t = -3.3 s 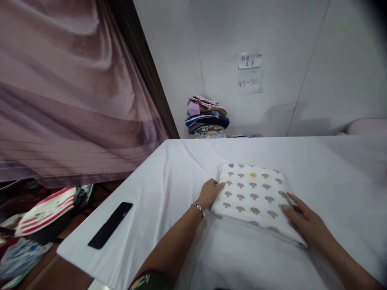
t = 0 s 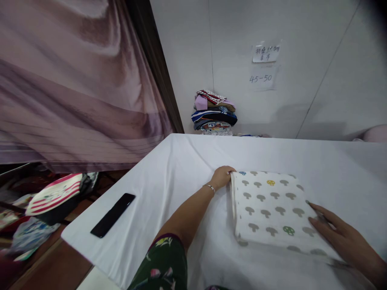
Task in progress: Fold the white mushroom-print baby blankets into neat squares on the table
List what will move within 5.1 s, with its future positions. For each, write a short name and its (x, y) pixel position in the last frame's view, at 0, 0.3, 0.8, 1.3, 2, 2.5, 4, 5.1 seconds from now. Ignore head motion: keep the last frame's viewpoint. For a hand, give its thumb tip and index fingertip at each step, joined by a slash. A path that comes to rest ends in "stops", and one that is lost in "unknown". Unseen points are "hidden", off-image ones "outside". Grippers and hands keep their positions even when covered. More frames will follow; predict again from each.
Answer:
left hand: (231, 175)/(238, 173) (231, 176)/(234, 171) (233, 177)/(231, 180) (233, 175)/(232, 178) (233, 174)/(230, 178) (233, 175)/(229, 180) (238, 186)/(232, 190) (237, 188)/(231, 193)

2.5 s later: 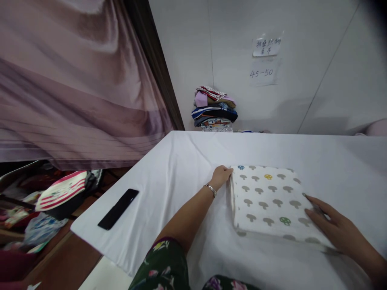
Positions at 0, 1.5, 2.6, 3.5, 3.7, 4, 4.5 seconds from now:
white mushroom-print baby blanket: (269, 201) (269, 201) (269, 201) (270, 202) (269, 202) (269, 201) (291, 206)
left hand: (233, 170)/(229, 175) (238, 180)/(231, 185) (237, 183)/(231, 187) (240, 196)/(232, 201) (238, 200)/(231, 203) (236, 199)/(229, 200) (270, 221)/(265, 223)
right hand: (307, 210)/(307, 198) (307, 209)/(306, 197) (307, 208)/(307, 198) (307, 208)/(307, 197) (306, 208)/(307, 197) (306, 210)/(308, 196) (322, 194)/(321, 185)

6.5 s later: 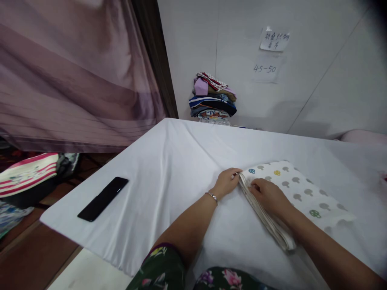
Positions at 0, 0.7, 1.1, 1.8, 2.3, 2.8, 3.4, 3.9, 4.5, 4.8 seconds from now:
left hand: (238, 176)/(244, 172) (239, 175)/(244, 172) (239, 175)/(244, 173) (238, 176)/(244, 172) (238, 175)/(243, 172) (244, 184)/(245, 187) (242, 178)/(240, 181) (243, 181)/(242, 168) (239, 179)/(243, 175) (239, 177)/(242, 176)
right hand: (251, 188)/(254, 192) (254, 185)/(255, 190) (251, 188)/(253, 193) (252, 183)/(252, 188) (251, 183)/(253, 188) (250, 183)/(252, 189) (252, 185)/(253, 189) (252, 185)/(250, 186) (253, 186)/(249, 180) (250, 184)/(249, 182)

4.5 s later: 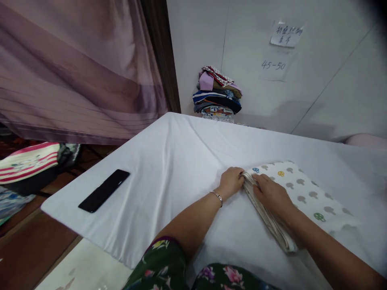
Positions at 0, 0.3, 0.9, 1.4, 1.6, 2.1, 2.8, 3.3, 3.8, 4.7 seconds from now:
right hand: (256, 186)/(252, 180) (253, 183)/(252, 181) (256, 182)/(253, 180) (257, 182)/(251, 174) (257, 182)/(251, 175) (253, 179)/(250, 176) (251, 178)/(251, 177) (251, 176)/(251, 178) (255, 194)/(250, 184) (262, 226)/(254, 211)

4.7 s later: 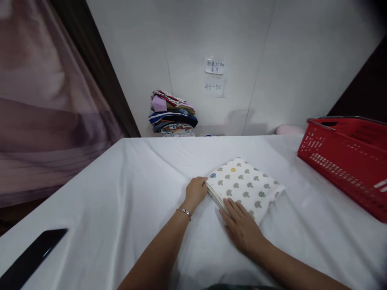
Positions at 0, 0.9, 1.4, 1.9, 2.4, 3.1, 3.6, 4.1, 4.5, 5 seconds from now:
white mushroom-print baby blanket: (244, 188) (245, 189) (245, 187) (241, 193) (243, 193) (225, 178) (225, 178) (237, 184) (243, 189) (243, 187)
left hand: (204, 184)/(208, 178) (226, 183)/(225, 174) (225, 183)/(225, 175) (221, 180)/(214, 173) (222, 182)/(219, 180) (206, 198)/(213, 192) (208, 208)/(208, 195) (228, 228)/(233, 216) (229, 221)/(235, 214) (213, 192)/(215, 191)
right hand: (230, 223)/(220, 212) (237, 213)/(231, 194) (237, 219)/(231, 203) (251, 170)/(252, 163) (247, 165)/(244, 156) (255, 187)/(249, 179) (254, 198)/(248, 187) (273, 190)/(265, 180) (274, 192)/(267, 183) (230, 207)/(231, 209)

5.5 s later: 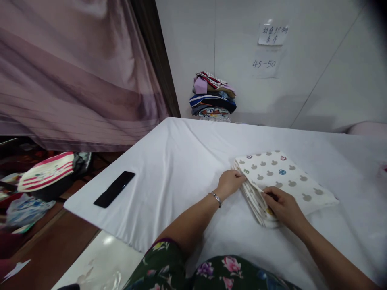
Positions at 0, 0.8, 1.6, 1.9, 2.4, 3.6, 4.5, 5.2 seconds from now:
left hand: (244, 178)/(243, 181) (247, 177)/(245, 181) (256, 194)/(258, 193) (258, 192)/(258, 192) (243, 163)/(244, 164) (241, 170)/(238, 173) (243, 166)/(238, 172) (238, 171)/(235, 175)
right hand: (263, 194)/(262, 197) (260, 196)/(257, 192) (259, 197)/(257, 192) (263, 200)/(256, 190) (267, 202)/(257, 188) (259, 203)/(254, 195) (265, 203)/(253, 189) (254, 214)/(249, 201)

